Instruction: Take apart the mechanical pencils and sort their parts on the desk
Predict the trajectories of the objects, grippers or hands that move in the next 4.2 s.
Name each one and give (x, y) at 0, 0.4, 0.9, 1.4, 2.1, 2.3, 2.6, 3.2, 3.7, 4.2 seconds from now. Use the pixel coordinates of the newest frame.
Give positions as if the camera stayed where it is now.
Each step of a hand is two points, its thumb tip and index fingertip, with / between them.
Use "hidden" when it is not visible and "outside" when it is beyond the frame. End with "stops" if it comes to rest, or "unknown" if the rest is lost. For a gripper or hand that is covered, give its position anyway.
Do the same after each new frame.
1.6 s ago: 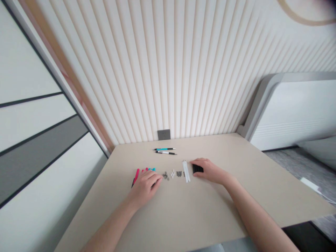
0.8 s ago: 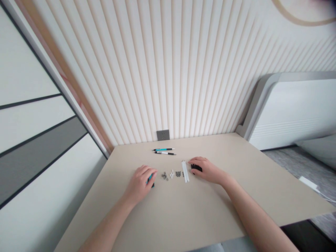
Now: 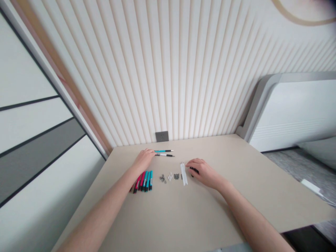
white mechanical pencil barrel: (163, 155) (161, 155) (164, 173) (162, 175) stops
black pencil grip: (170, 155) (168, 154) (173, 172) stops
silver pencil tip cone: (174, 156) (172, 153) (180, 172) hidden hidden hidden hidden hidden (180, 173) (180, 174)
left hand: (153, 156)/(157, 155) (151, 157)/(154, 156) (151, 175)/(154, 173) (150, 179)/(151, 178) (152, 181)/(154, 178) (151, 180)/(153, 178) (151, 180)/(150, 183) stops
right hand: (191, 170)/(185, 168) (190, 171)/(185, 170) (183, 173)/(177, 171) (182, 173)/(181, 181) (182, 172)/(183, 182) (183, 171)/(183, 182) (182, 173)/(184, 183) (182, 175)/(183, 181) (182, 173)/(179, 175) (182, 175)/(179, 174)

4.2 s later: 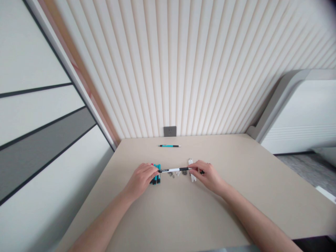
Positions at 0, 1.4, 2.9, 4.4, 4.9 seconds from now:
white mechanical pencil barrel: (173, 169) (172, 170) (160, 157) (173, 171) (173, 173)
black pencil grip: (184, 169) (183, 171) (171, 154) (184, 172) (184, 172)
silver pencil tip cone: (190, 169) (189, 171) (177, 164) hidden hidden
left hand: (158, 173)/(158, 175) (156, 172)/(160, 168) (145, 164)/(148, 161) (157, 173)/(160, 171) (158, 175)/(159, 178)
right hand: (191, 170)/(188, 169) (190, 171)/(190, 180) (180, 165)/(175, 158) (188, 171)/(189, 182) (188, 173)/(188, 181)

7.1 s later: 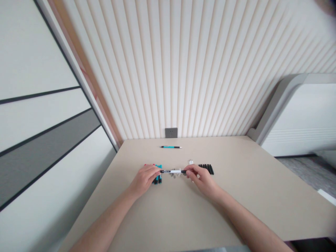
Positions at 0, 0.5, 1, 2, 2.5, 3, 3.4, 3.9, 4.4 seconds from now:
white mechanical pencil barrel: (174, 172) (171, 166) (175, 173) (172, 169) (171, 167) stops
black pencil grip: (185, 172) (189, 168) (188, 171) (193, 166) (191, 166) (194, 163) (196, 162) (203, 155) (218, 163)
right hand: (188, 173)/(185, 172) (191, 170)/(188, 168) (189, 173)/(186, 170) (193, 168)/(191, 165) (192, 169)/(189, 167) (195, 166)/(192, 163) (197, 164)/(194, 161) (204, 158)/(203, 154) (217, 162)/(216, 162)

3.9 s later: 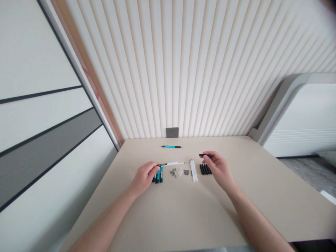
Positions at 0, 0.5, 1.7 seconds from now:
black pencil grip: (204, 155) (219, 162) (215, 169)
right hand: (205, 157)/(204, 154) (218, 162)/(216, 161) (213, 160)/(211, 159)

